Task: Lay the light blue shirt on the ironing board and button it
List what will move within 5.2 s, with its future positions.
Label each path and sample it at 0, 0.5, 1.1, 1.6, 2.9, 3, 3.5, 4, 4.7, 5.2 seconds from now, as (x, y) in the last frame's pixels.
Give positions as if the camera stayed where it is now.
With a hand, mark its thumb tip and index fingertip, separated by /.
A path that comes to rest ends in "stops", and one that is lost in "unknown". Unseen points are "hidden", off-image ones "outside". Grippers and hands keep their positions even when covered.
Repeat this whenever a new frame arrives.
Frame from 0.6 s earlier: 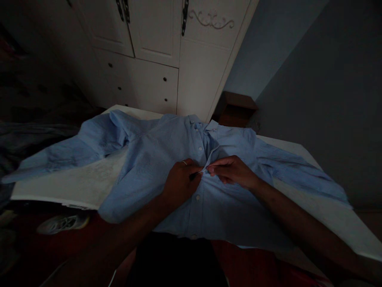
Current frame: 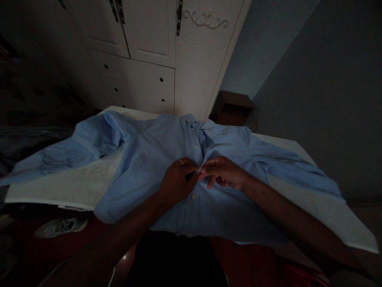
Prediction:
light blue shirt: (196, 179) (195, 179) (195, 179) (194, 178) (194, 189) (194, 189) (192, 192) (190, 196) (196, 203) (198, 199)
left hand: (199, 171)/(202, 173) (196, 170)/(197, 153) (194, 170)/(196, 163) (194, 172)/(188, 155) (119, 185)/(125, 173) (72, 214)/(82, 199) (98, 233)/(101, 216) (101, 258)/(107, 255) (83, 273)/(101, 253) (86, 267)/(91, 249)
right hand: (200, 172)/(201, 173) (200, 174)/(202, 174) (198, 170)/(200, 171) (210, 166)/(210, 154) (227, 207)/(228, 177) (248, 205)/(253, 177) (287, 240)/(285, 222) (271, 252)/(270, 242) (294, 261)/(287, 252) (283, 256)/(283, 263)

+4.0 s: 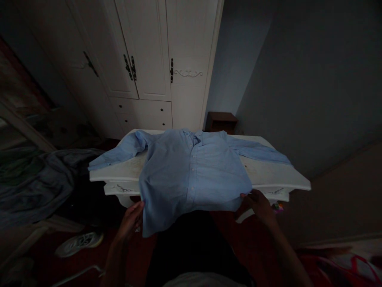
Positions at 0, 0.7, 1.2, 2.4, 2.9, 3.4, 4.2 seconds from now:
light blue shirt: (191, 171) (195, 174) (196, 172) (197, 165) stops
left hand: (145, 203)/(144, 210) (138, 205)/(141, 208) (137, 207)/(134, 208) (192, 147)/(194, 147) (190, 149)/(193, 149) (192, 148)/(194, 149) (193, 146)/(196, 145)
right hand: (242, 193)/(245, 193) (255, 195)/(256, 197) (250, 196)/(255, 205) (212, 147)/(207, 147) (197, 147)/(195, 149) (195, 147)/(193, 149) (197, 147)/(196, 148)

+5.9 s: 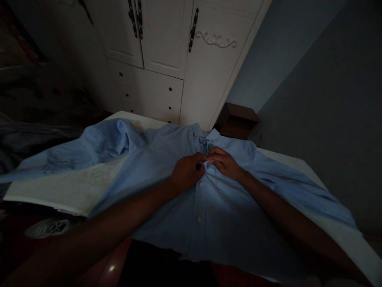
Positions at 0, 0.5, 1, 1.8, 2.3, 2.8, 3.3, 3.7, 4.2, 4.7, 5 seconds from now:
left hand: (201, 166)/(206, 159) (205, 167)/(207, 161) (203, 166)/(206, 159) (204, 165)/(208, 158) (204, 166)/(209, 160) (204, 165)/(206, 166) (201, 162)/(203, 164) (201, 161)/(204, 164) (200, 164)/(205, 162) (203, 165)/(204, 167) (203, 162)/(205, 165)
right hand: (209, 161)/(204, 162) (209, 163)/(205, 163) (209, 165)/(209, 161) (209, 164)/(207, 166) (209, 166)/(209, 167) (209, 166)/(208, 167) (211, 166)/(210, 167) (208, 163)/(205, 163) (211, 166)/(207, 167) stops

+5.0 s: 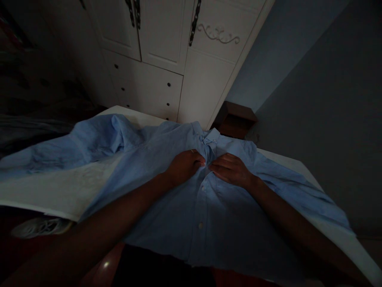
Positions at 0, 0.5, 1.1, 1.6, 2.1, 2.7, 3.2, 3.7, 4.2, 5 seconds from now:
right hand: (213, 170)/(208, 170) (214, 166)/(209, 167) (213, 165)/(210, 167) (213, 165)/(211, 167) (210, 166)/(208, 165) (206, 164)/(206, 159) (209, 165)/(203, 156) (209, 164)/(203, 159) (210, 164)/(204, 159) (213, 163)/(208, 160)

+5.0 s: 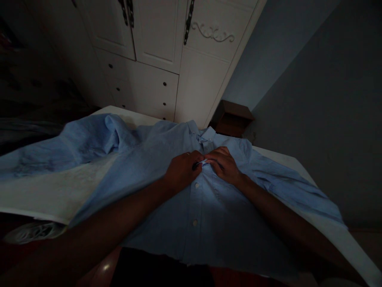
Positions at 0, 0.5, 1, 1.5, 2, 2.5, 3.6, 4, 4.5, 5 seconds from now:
light blue shirt: (197, 189) (197, 188) (197, 189) (197, 188) (197, 188) (197, 188) (194, 185) (195, 186) (195, 198) (193, 199)
left hand: (200, 165)/(202, 161) (203, 164)/(204, 164) (206, 166)/(205, 167) (202, 163)/(202, 165) (200, 160)/(200, 155) (197, 161)/(198, 159) (191, 164)/(183, 146) (184, 159)/(182, 151) (182, 214)/(176, 188) (159, 235)/(157, 199)
right hand: (208, 162)/(203, 158) (212, 163)/(206, 159) (215, 162)/(208, 161) (211, 159)/(208, 154) (203, 163)/(203, 161) (205, 163)/(202, 163) (224, 177)/(224, 158) (230, 177)/(227, 160) (234, 247)/(238, 212) unknown

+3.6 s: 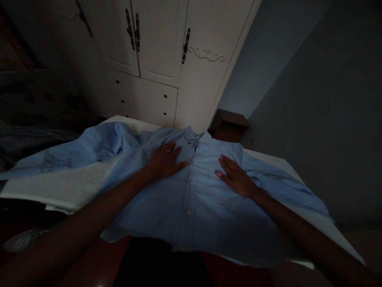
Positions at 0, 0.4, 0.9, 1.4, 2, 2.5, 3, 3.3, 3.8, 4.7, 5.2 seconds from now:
light blue shirt: (192, 184) (192, 185) (190, 192) (189, 194) (189, 202) (189, 202) (190, 185) (190, 183) (191, 184) stops
left hand: (187, 163)/(181, 149) (181, 159)/(180, 152) (179, 202)/(174, 181) (159, 222)/(157, 192) (146, 247)/(146, 212) (181, 170)/(184, 160) (189, 147)/(198, 144) (191, 140)/(192, 140) (192, 144)/(197, 141) (195, 143)/(196, 141) (193, 159)/(192, 161)
right hand: (218, 175)/(218, 159) (222, 175)/(220, 161) (225, 233)/(226, 201) unknown

